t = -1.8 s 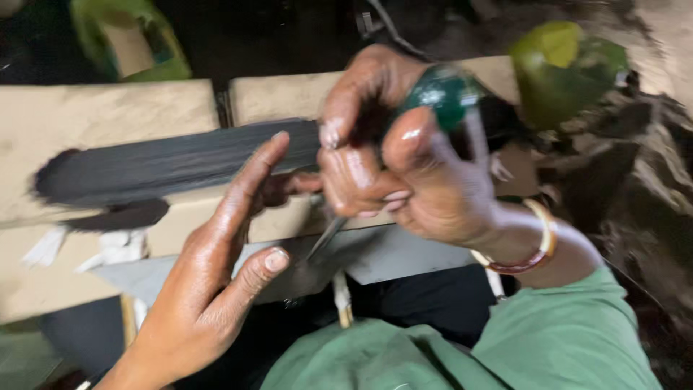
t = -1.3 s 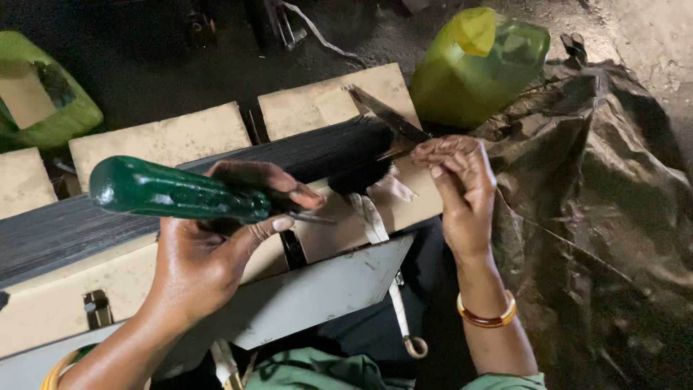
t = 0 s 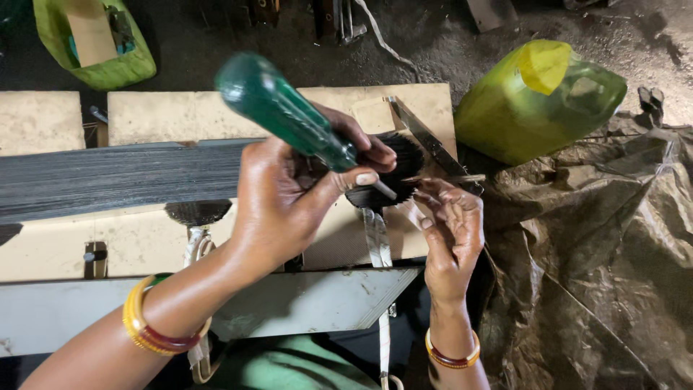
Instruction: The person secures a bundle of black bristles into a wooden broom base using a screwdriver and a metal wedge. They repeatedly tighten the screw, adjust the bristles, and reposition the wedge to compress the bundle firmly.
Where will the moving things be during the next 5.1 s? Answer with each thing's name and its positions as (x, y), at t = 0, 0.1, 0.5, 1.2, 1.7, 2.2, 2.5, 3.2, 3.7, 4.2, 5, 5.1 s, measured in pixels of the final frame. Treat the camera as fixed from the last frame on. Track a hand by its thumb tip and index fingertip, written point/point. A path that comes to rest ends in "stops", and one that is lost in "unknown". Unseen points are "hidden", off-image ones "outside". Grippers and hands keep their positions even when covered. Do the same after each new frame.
green-handled screwdriver: (314, 132) (324, 131) (358, 119) (437, 151) (419, 200) (389, 236) (398, 260) (303, 67) (302, 124) stops
bunch of thin gray notched metal sheets: (233, 307) (233, 307) (233, 307) (233, 307) (233, 307) (233, 307) (233, 307) (233, 307) (228, 288) (233, 275) (252, 276) (250, 276)
thin wooden wedge stick: (449, 180) (449, 179) (453, 182) hidden hidden (424, 188) (404, 183) (435, 168) (475, 183) stops
left hand: (367, 167)/(363, 136) (375, 166)/(368, 136) (399, 154)/(403, 126) (466, 194)/(466, 169) (478, 171)/(458, 178) (459, 193)/(452, 197) (452, 229)/(446, 235) (305, 92)/(296, 49) (164, 289)/(156, 218) (149, 343)/(152, 270) (165, 350)/(165, 272) (164, 348)/(164, 271)
right hand: (424, 220)/(442, 195) (423, 225)/(443, 194) (424, 243)/(441, 203) (441, 188)/(438, 172) (453, 189)/(451, 173) (480, 194)/(476, 179) (445, 200)/(436, 187) (446, 206)/(446, 182) (323, 324)/(320, 261) (250, 352)/(242, 267) (247, 343)/(246, 270) (250, 341)/(245, 269)

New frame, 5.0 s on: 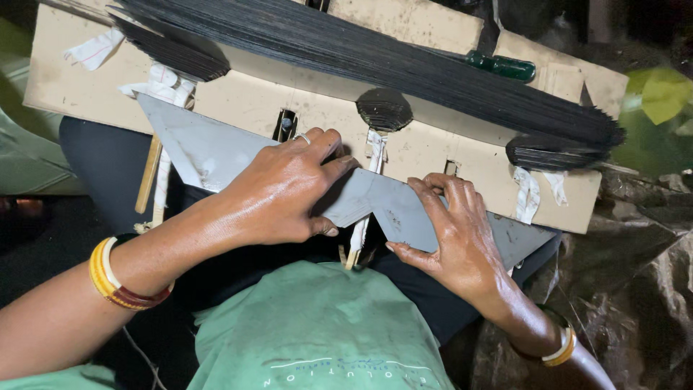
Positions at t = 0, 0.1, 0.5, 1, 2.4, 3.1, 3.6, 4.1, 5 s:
bunch of thin gray notched metal sheets: (374, 193) (372, 192) (380, 192) (378, 200) (481, 211) (415, 214) (413, 82) stops
left hand: (328, 232)/(346, 159) (328, 229)/(345, 159) (338, 232)/(352, 160) (324, 229)/(346, 164) (333, 219)/(348, 149) (364, 224)/(413, 202) (365, 76)/(370, 57) (358, 88)/(361, 63) (370, 93)/(364, 71)
right hand: (392, 248)/(412, 181) (393, 247)/(412, 180) (376, 246)/(400, 181) (631, 245)/(642, 231) outside (469, 250)/(492, 221) (513, 132)/(543, 115) (497, 130)/(526, 135) (497, 132)/(523, 130)

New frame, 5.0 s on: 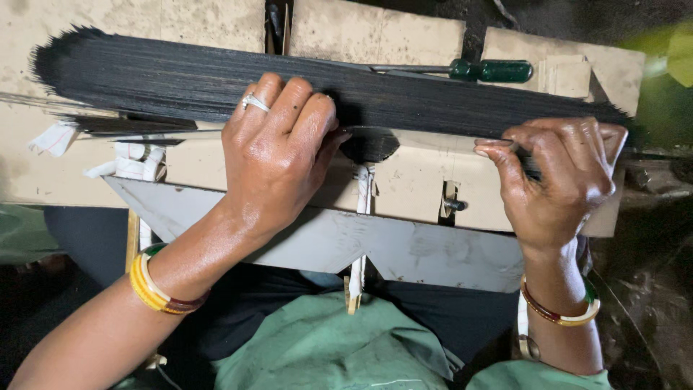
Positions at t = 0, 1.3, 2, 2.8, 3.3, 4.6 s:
bunch of thin gray notched metal sheets: (374, 132) (371, 136) (373, 145) (380, 134) (389, 137) (398, 123)
left hand: (340, 141)/(326, 126) (221, 147)/(217, 140) (207, 142)/(206, 129) (198, 126)/(199, 113) (194, 132)/(196, 118) (169, 113)/(180, 104)
right hand: (486, 152)/(513, 148) (600, 136)/(596, 136) (543, 159)/(569, 142) (467, 143)/(495, 154) (461, 144)/(492, 153) (455, 131)/(478, 131)

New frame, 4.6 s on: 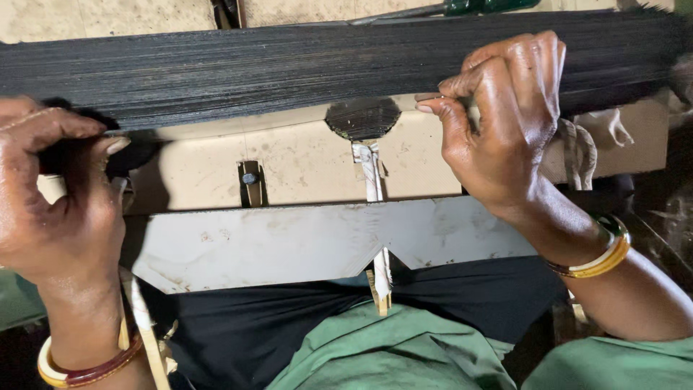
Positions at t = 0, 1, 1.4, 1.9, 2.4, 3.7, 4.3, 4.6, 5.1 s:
bunch of thin gray notched metal sheets: (352, 105) (370, 110) (376, 105) (375, 89) (363, 90) (367, 90) (378, 98) (380, 101) (371, 104)
left hand: (78, 140)/(78, 129) (19, 137)/(23, 142) (34, 135)/(27, 140) (19, 68)/(9, 60) (29, 86)/(12, 88) (14, 87)/(10, 99) (285, 117)/(296, 78) (299, 115)/(330, 87) (295, 111)/(310, 109)
right hand: (430, 101)/(455, 97) (427, 105)/(452, 108) (431, 101)/(455, 97) (445, 88)/(468, 82) (461, 94)/(486, 94) (453, 94)/(487, 96) (429, 95)/(459, 98) (430, 97)/(463, 99) (455, 85)/(457, 97)

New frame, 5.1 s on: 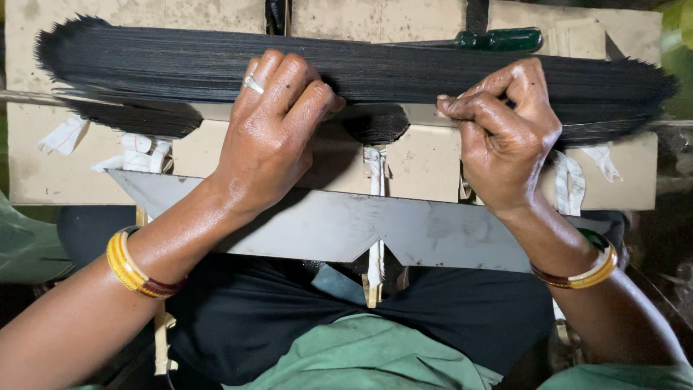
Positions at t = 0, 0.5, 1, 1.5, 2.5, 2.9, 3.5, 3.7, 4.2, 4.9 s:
left hand: (314, 108)/(326, 106) (313, 119)/(319, 110) (311, 120)/(323, 114) (316, 121)/(320, 121) (313, 124)/(313, 128) (305, 132)/(313, 124) (303, 121)/(302, 122) (295, 127)/(298, 122) (286, 151)/(315, 117) (292, 129)/(305, 118)
right hand: (450, 100)/(450, 109) (446, 101)/(445, 111) (443, 98)/(446, 113) (435, 101)/(446, 114) (430, 98)/(437, 112) (431, 100)/(443, 111) (428, 100)/(447, 116) (422, 105)/(438, 118) (585, 105)/(595, 102) (612, 93)/(611, 107)

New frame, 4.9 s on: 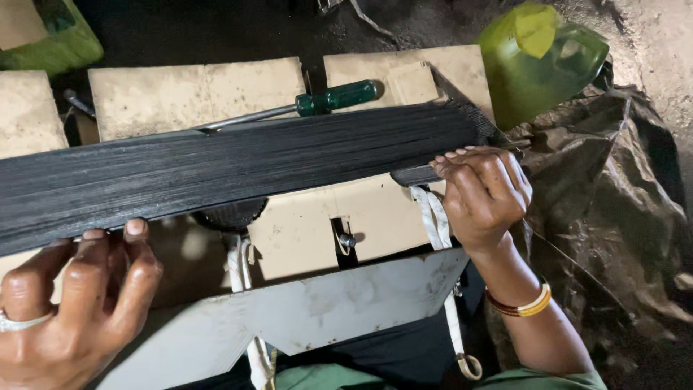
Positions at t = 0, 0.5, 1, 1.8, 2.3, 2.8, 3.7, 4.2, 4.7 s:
green-handled screwdriver: (307, 105) (307, 105) (307, 105) (404, 83) (407, 171) (235, 304) (22, 200) (24, 216) outside
bunch of thin gray notched metal sheets: (233, 203) (249, 191) (266, 199) hidden hidden hidden hidden hidden hidden
left hand: (119, 241)/(134, 226) (111, 249)/(111, 215) (119, 274)/(125, 234) outside outside outside outside outside outside
right hand: (443, 150)/(444, 164) (452, 174)/(451, 156) (465, 169)/(458, 164) (441, 92)/(420, 74) (388, 208)/(374, 178) (206, 384)/(195, 343) unknown

